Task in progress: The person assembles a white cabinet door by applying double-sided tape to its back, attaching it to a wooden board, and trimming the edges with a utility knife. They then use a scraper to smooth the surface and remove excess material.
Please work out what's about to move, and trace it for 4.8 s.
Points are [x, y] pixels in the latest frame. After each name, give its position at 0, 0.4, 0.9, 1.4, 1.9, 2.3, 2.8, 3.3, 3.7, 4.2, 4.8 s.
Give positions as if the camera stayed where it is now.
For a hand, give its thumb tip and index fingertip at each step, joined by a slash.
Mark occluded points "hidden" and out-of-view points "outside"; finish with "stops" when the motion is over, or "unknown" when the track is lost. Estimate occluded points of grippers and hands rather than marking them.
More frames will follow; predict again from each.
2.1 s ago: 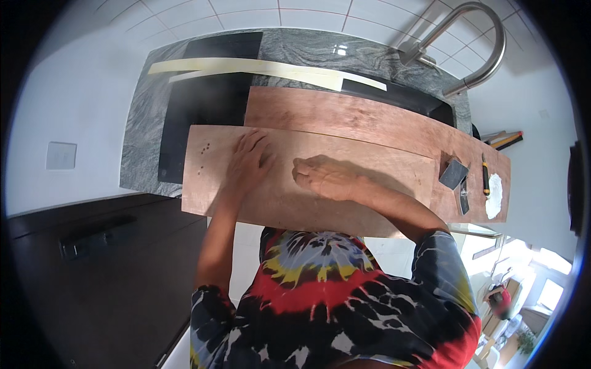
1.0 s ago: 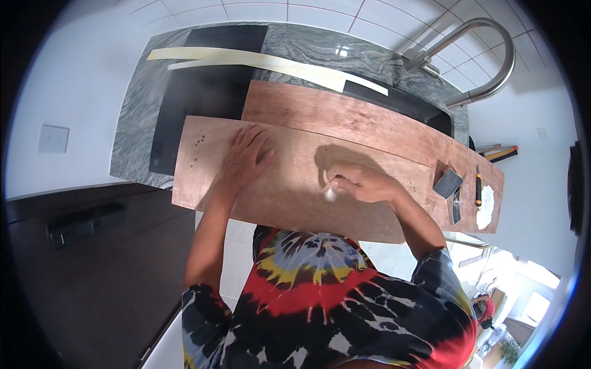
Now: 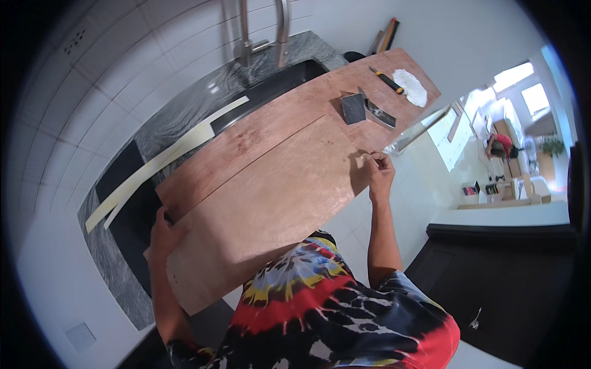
plywood panel with one white face: [263, 203] [263, 200] [252, 230] [242, 183] [261, 210] [255, 212] stops
small piece of masking tape: [377, 163] [368, 170] [375, 185] [390, 183] [403, 181] [269, 207] [254, 206] stops
left hand: [186, 230]/[167, 212] [182, 265]/[174, 252] [148, 324]/[134, 312] [150, 271]/[142, 262] [209, 288]/[204, 274] [241, 282]/[229, 268] [256, 222]/[245, 207] [258, 220]/[249, 204] [259, 217]/[249, 202] [255, 214]/[250, 205] [253, 213]/[249, 210]
right hand: [365, 158]/[366, 157] [375, 163]/[369, 163] [384, 176]/[377, 179] [375, 127]/[367, 121] [409, 172]/[404, 172] [279, 197]/[276, 203] [264, 198]/[260, 203] [264, 201]/[260, 207] [264, 203]/[260, 208] [262, 205]/[262, 209] [262, 204]/[268, 201]

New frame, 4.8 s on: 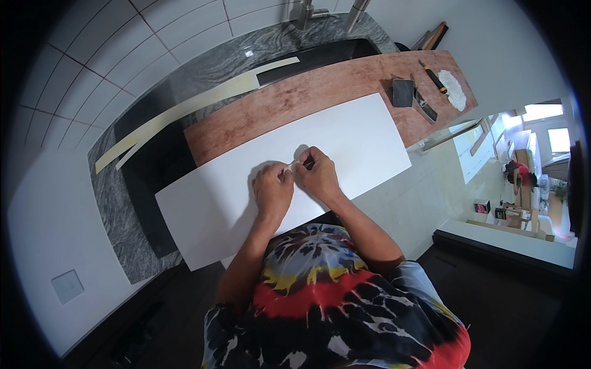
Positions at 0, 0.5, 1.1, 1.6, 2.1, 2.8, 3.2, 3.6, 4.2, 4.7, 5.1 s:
left hand: [287, 172]/[283, 169] [282, 170]/[280, 170] [283, 173]/[277, 170] [283, 173]/[275, 166] [280, 173]/[270, 167] [300, 197]/[289, 171] [300, 199]/[277, 173] [299, 189]/[285, 165] [301, 187]/[288, 164] unknown
right hand: [299, 164]/[306, 163] [299, 166]/[305, 163] [299, 165]/[306, 161] [298, 165]/[305, 161] [297, 165]/[307, 158] [311, 175]/[305, 159] [311, 181]/[303, 164] [305, 166]/[305, 165] [303, 162]/[306, 160] [300, 161]/[311, 160] [304, 163]/[315, 160]

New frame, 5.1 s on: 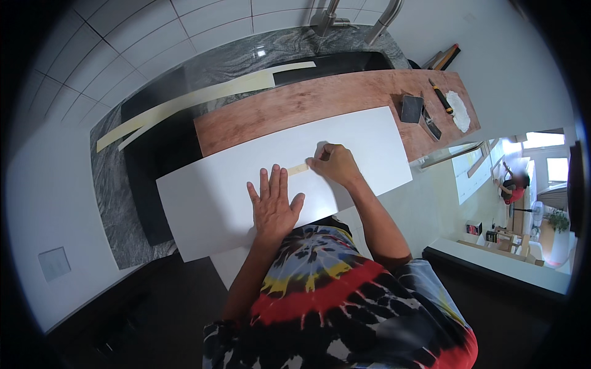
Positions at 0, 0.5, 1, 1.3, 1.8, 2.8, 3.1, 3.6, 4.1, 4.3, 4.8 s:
plywood panel with one white face: [284, 176] [284, 176] [284, 176] [290, 169] [310, 179] [462, 289] [480, 282] [489, 248] [471, 241] [467, 242] [468, 245]
right hand: [310, 164]/[320, 163] [304, 164]/[319, 159] [388, 140]/[395, 139] [397, 152]/[402, 152] [419, 172]/[417, 180] [439, 365]/[436, 365] [482, 342]/[476, 352] [489, 262]/[487, 264] [471, 249]/[469, 252] [468, 250]/[466, 253] [472, 260]/[473, 261]

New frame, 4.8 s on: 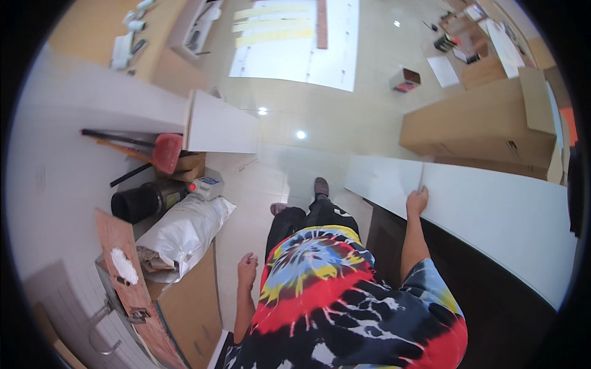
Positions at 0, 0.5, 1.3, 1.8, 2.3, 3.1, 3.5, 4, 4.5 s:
yellowish wooden panel with white edging: [220, 125] [220, 125] [252, 122] [244, 166] [250, 271] [233, 338] [195, 340] [193, 351] [174, 329]
dark sanding block: [137, 321] [137, 321] [137, 321] [137, 321] [137, 321] [137, 321] [137, 321] [138, 317] [114, 299]
dark hand plane: [139, 315] [139, 315] [139, 315] [139, 315] [139, 315] [139, 315] [139, 315] [142, 306] [110, 291]
left hand: [254, 257]/[251, 253] [255, 274]/[256, 273] [321, 248]/[321, 248] [269, 240]/[275, 236] [263, 303]/[259, 294] [244, 345]/[238, 343] [211, 358]/[212, 357] outside [183, 358]/[181, 354]
right hand: [415, 190]/[421, 185] [271, 158]/[265, 152] [241, 123]/[239, 125] [236, 177]/[233, 181] [242, 296]/[242, 304] [180, 296]/[175, 290] [149, 304]/[148, 300] [145, 316]/[127, 302] [116, 293]/[105, 282]

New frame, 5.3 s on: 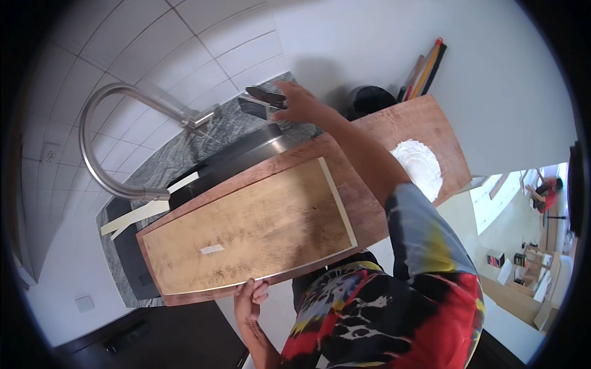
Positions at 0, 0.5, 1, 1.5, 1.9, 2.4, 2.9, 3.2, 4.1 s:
yellowish wooden panel with white edging: [251, 231] [257, 214] stops
dark hand plane: [266, 97] [287, 96] stops
yellow and black utility knife: [372, 156] [371, 152] [375, 212] [338, 163] [328, 151] [332, 157] [356, 217] [364, 244] [340, 160]
left hand: [251, 282]/[253, 278] [294, 231]/[285, 213] [335, 238]/[335, 213] [316, 179]/[303, 160] [312, 184]/[305, 162] unknown
right hand: [277, 114]/[277, 84] [369, 168]/[375, 156] [368, 215]/[370, 207] [332, 177]/[337, 174] [323, 173]/[331, 162] [328, 177]/[333, 170] [353, 232]/[356, 228] [359, 256]/[365, 255] [338, 170]/[343, 168]

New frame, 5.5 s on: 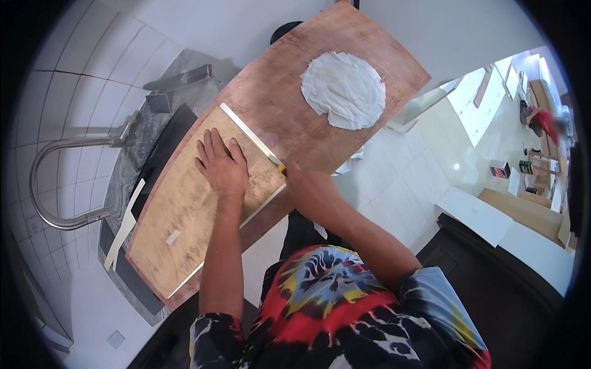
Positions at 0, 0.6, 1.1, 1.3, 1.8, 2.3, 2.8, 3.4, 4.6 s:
yellow and black utility knife: [282, 169] [296, 151] [232, 114] [231, 112] [241, 125] [295, 185] [291, 151] [231, 113] [300, 176]
right hand: [296, 183]/[296, 176] [299, 165]/[307, 159] [242, 126]/[247, 120] [240, 128]/[245, 118] [248, 144]/[254, 135] [307, 202]/[313, 197] [295, 165]/[302, 159] [237, 136]/[243, 118] [303, 189]/[311, 183]

